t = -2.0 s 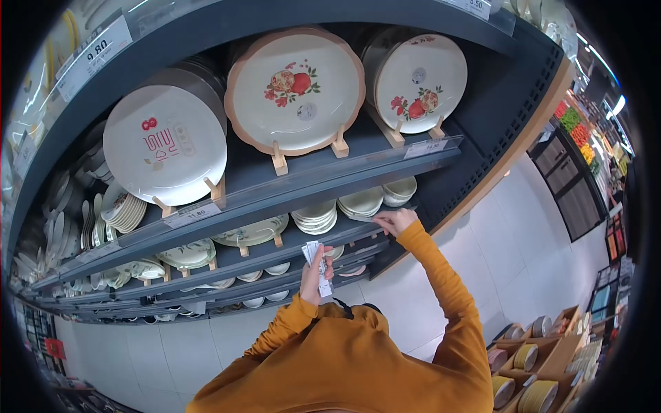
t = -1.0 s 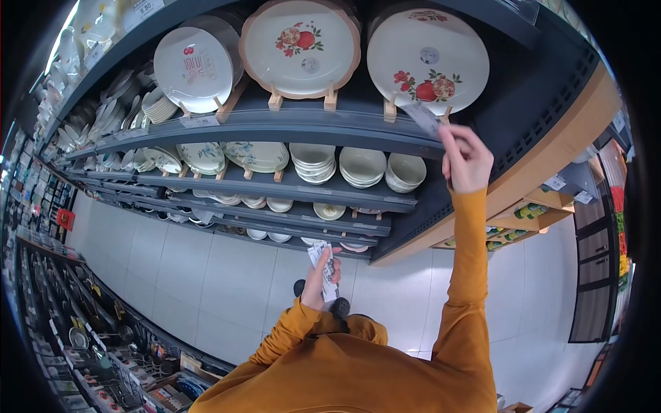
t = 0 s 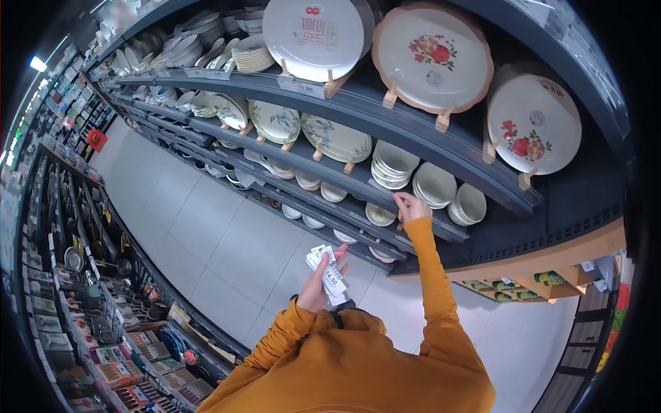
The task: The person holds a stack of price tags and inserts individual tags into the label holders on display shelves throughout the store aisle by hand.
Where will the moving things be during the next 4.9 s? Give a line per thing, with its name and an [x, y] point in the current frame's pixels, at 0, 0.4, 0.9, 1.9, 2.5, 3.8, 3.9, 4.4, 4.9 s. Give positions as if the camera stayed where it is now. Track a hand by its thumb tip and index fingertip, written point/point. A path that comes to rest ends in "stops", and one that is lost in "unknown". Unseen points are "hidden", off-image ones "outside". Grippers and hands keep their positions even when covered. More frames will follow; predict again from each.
stack of price tags: [328, 274] [272, 240] [213, 222] [176, 196] [189, 158] [147, 152] [137, 148] [126, 146] [125, 149]
4.50 price tag: [216, 74] [216, 74] [216, 74] [213, 75] [198, 161] hidden hidden hidden hidden
left hand: [325, 254]/[343, 254] [264, 220]/[284, 217] [207, 208]/[224, 208] [172, 185]/[183, 183] [184, 149]/[198, 146] [146, 144]/[154, 145] [136, 140]/[144, 140] [126, 139]/[133, 138] [123, 142]/[130, 141]
right hand: [396, 197]/[396, 198] [303, 229]/[299, 229] [296, 83]/[306, 84] [210, 75]/[222, 70] [195, 158]/[197, 159] [148, 93]/[155, 85] [150, 79]/[156, 71] [149, 66]/[153, 66] [130, 130]/[132, 135]

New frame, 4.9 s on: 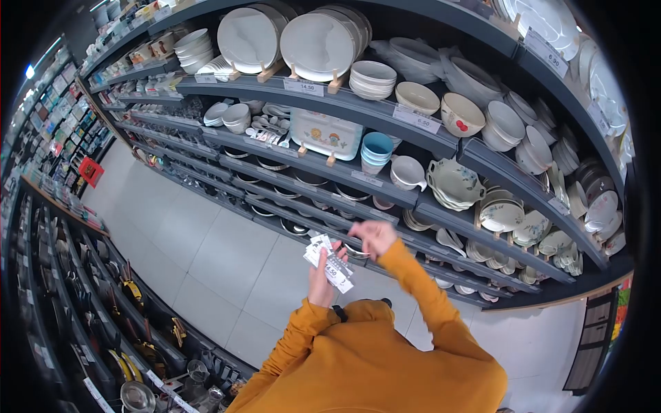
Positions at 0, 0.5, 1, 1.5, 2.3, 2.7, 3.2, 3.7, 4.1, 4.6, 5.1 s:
stack of price tags: [328, 263] [306, 271] [281, 244] [268, 199] [225, 196] [185, 190] [166, 185] [153, 181] [148, 175] [159, 170] [162, 155]
14.80 price tag: [304, 88] [304, 88] [304, 88] [294, 71] hidden hidden hidden hidden hidden hidden hidden
small white price tag: hidden hidden [273, 140] [273, 140] [253, 141] [227, 136] hidden hidden hidden hidden hidden
3.80 price tag: [206, 78] [206, 78] [206, 78] [206, 78] [206, 78] [206, 78] [206, 78] [189, 79] hidden hidden hidden
left hand: [324, 249]/[333, 243] [296, 254]/[309, 249] [270, 231]/[282, 227] [259, 185]/[273, 181] [223, 185]/[235, 187] [186, 187]/[196, 189] [166, 180]/[175, 182] [153, 177]/[161, 175] [145, 172]/[155, 169] [157, 165]/[166, 165] [160, 152]/[167, 153]
right hand: [355, 227]/[353, 236] [379, 178]/[381, 179] [301, 181]/[301, 178] [305, 76]/[307, 79] [261, 139]/[266, 141] [232, 145]/[234, 145] [183, 90]/[195, 78] [188, 81]/[192, 82] [160, 161]/[162, 166] [206, 132]/[212, 129] [207, 126]/[211, 129]

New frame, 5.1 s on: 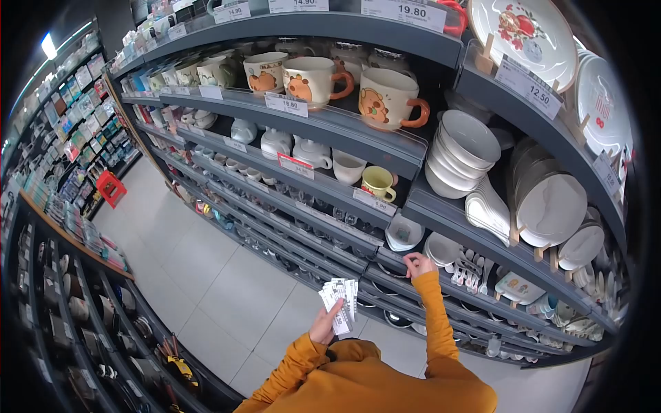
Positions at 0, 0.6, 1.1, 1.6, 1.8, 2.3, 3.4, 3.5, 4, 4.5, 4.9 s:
stack of price tags: [340, 303] [323, 287] [262, 291] [254, 293] [265, 294] [282, 291] [290, 296] [288, 295] [280, 296] [275, 291] [282, 306]
small white price tag: [393, 256] [337, 283] [278, 283] [273, 285] [288, 289] hidden hidden hidden hidden hidden hidden
left hand: [341, 300]/[348, 299] [323, 285]/[333, 279] [262, 291]/[273, 283] [250, 290]/[267, 284] [261, 290]/[279, 283] [275, 283]/[296, 275] [280, 272]/[284, 262] [274, 267]/[279, 263] [286, 279]/[274, 268] [276, 280]/[281, 273] [281, 290]/[296, 292]
right hand: [405, 258]/[407, 261] [341, 298]/[342, 298] [283, 298]/[290, 287] [271, 301]/[277, 296] [288, 298]/[295, 287] [294, 300]/[297, 288] [301, 297]/[305, 292] [295, 301]/[300, 296] [286, 311]/[288, 300] [283, 304]/[286, 297] [353, 238]/[359, 231]

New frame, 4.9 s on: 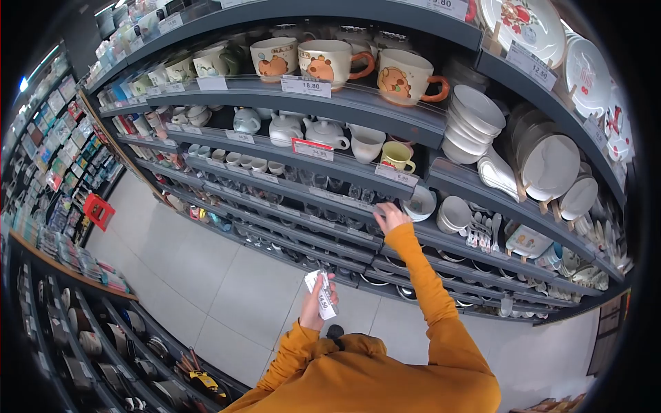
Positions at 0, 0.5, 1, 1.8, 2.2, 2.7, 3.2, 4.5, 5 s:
stack of price tags: [321, 293] [312, 293] [320, 278] [304, 271] [308, 272] [315, 280] [317, 280] [303, 283] [279, 269]
4.80 price tag: [357, 204] [354, 202] [322, 262] [312, 254] hidden hidden hidden hidden hidden
18.80 price tag: [306, 86] [306, 86] [306, 86] [306, 86] [306, 86] [306, 86] [306, 86] [303, 86] [288, 154]
left hand: [318, 277]/[332, 277] [306, 277]/[319, 278] [312, 264]/[324, 265] [292, 256]/[307, 251] [296, 254]/[311, 251] [305, 261]/[319, 259] [307, 262]/[319, 255] [293, 266]/[298, 255] [264, 255]/[279, 247]
right hand: [376, 214]/[380, 206] [367, 203]/[370, 203] [337, 274]/[336, 273] [331, 263]/[331, 261] [363, 227]/[362, 222] [405, 175]/[410, 168] [406, 173]/[408, 171] [322, 84]/[326, 83] [311, 159]/[312, 157]

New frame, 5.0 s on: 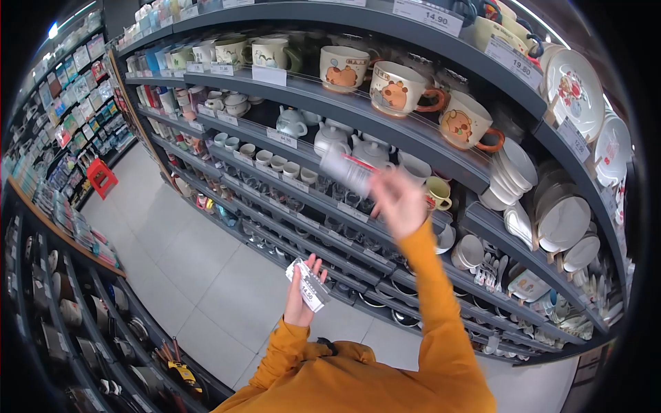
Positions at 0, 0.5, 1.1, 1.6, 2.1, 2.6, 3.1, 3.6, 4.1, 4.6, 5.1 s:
stack of price tags: [308, 284] [266, 260] [227, 222] [224, 229] [207, 220] [178, 191] [183, 190] [175, 201] [179, 210] [177, 207] [176, 215]
small white price tag: [295, 184] [295, 184] [292, 176] [252, 219] hidden hidden hidden hidden hidden hidden hidden
31.00 price tag: [222, 69] [222, 69] [222, 69] [222, 69] [222, 69] [222, 69] [222, 69] [218, 70] [223, 50] hidden hidden
left hand: [295, 268]/[310, 261] [257, 244]/[270, 242] [224, 207]/[236, 208] [217, 211]/[234, 212] [203, 205]/[216, 207] [174, 178]/[188, 179] [180, 177]/[192, 178] [172, 189]/[183, 190] [176, 198]/[187, 198] [173, 196]/[184, 200] [175, 202]/[185, 206]
right hand: [376, 183]/[374, 181] [304, 206]/[307, 202] [295, 183]/[297, 179] [252, 231]/[254, 225] [214, 123]/[220, 116] [221, 114]/[224, 116] [190, 152]/[195, 153] [218, 64]/[224, 64] [217, 60]/[224, 58] [190, 195]/[191, 199] [239, 153]/[242, 152]

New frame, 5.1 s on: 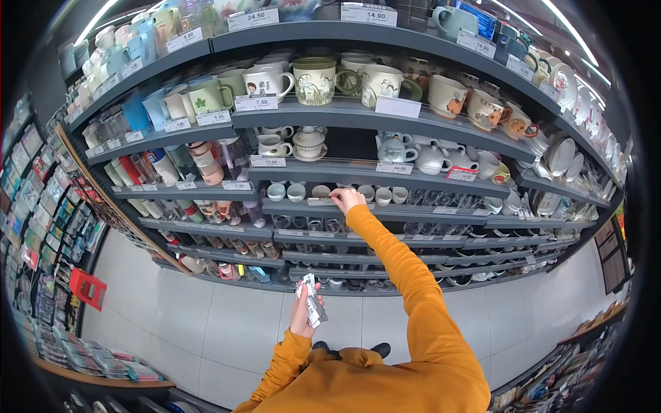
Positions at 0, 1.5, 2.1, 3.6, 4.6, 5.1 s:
stack of price tags: [311, 299] [315, 281] [230, 270] [240, 261] [209, 132] [228, 90]
7.50 price tag: [256, 102] [256, 102] [256, 102] [269, 230] [266, 87] [261, 84]
left hand: [301, 285]/[314, 283] [305, 265]/[302, 257] [228, 256]/[237, 256] [235, 245]/[246, 250] [220, 126]/[224, 128] [240, 89]/[241, 93]
right hand: [333, 198]/[333, 196] [321, 289]/[323, 283] [247, 133]/[253, 118] [280, 239]/[282, 235] [281, 80]/[282, 78] [277, 79]/[279, 77]

